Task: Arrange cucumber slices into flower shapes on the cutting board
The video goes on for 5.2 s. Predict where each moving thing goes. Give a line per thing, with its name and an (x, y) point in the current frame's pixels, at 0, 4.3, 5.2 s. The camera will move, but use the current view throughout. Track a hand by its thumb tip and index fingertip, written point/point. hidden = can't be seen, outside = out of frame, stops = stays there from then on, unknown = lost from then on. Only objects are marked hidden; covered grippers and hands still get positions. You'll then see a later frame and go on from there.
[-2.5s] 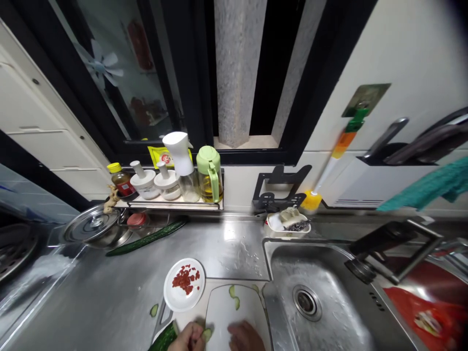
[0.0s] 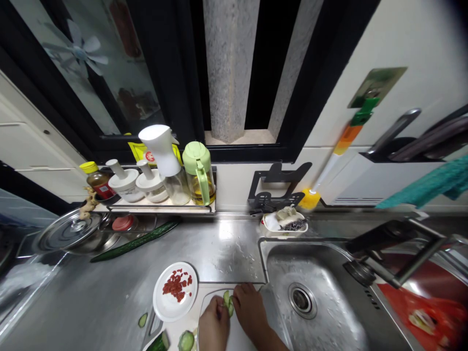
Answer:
thin cucumber slice: (186, 341) outside (246, 339)
right hand: (237, 295)/(234, 298) (226, 350)/outside (258, 335)/(251, 333)

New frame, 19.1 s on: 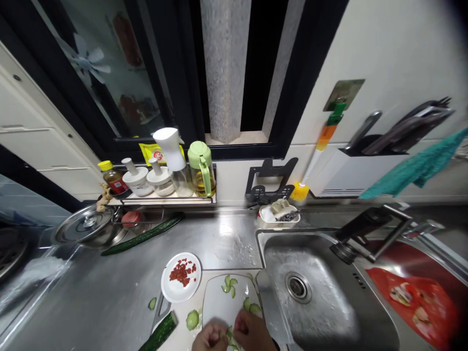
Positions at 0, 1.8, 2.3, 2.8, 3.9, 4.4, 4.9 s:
thin cucumber slice: (192, 319) (192, 319) (192, 319) (192, 319) (195, 319) (214, 327) (217, 328)
right hand: (240, 334)/(237, 332) (236, 333)/(235, 335) (239, 334)/(236, 335) (243, 337)/(238, 337) (241, 340)/(235, 341) (220, 327)/(216, 324) (225, 327)/(220, 327)

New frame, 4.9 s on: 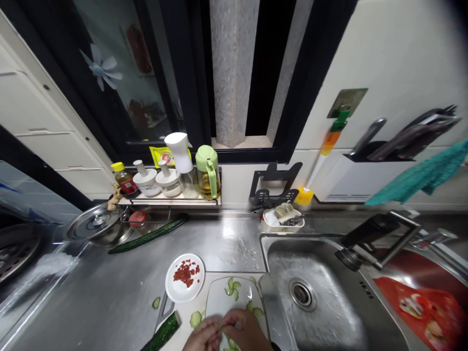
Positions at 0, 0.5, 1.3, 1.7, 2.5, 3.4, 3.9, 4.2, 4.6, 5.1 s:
thin cucumber slice: (220, 330) (216, 315) (211, 315) (211, 315) (210, 317) (210, 317) (210, 317) (210, 317) hidden hidden
thin cucumber slice: (196, 319) hidden hidden hidden (197, 317) (200, 329) (216, 334) (217, 335) (215, 327) (217, 319)
right hand: (228, 330)/(223, 329) (230, 311)/(225, 311) (222, 303)/(219, 307) (223, 305)/(219, 308) (234, 329)/(229, 329) (226, 338)/(218, 327) (225, 330)/(220, 335) (225, 334)/(219, 335) (226, 334)/(221, 329) (226, 325)/(223, 320)

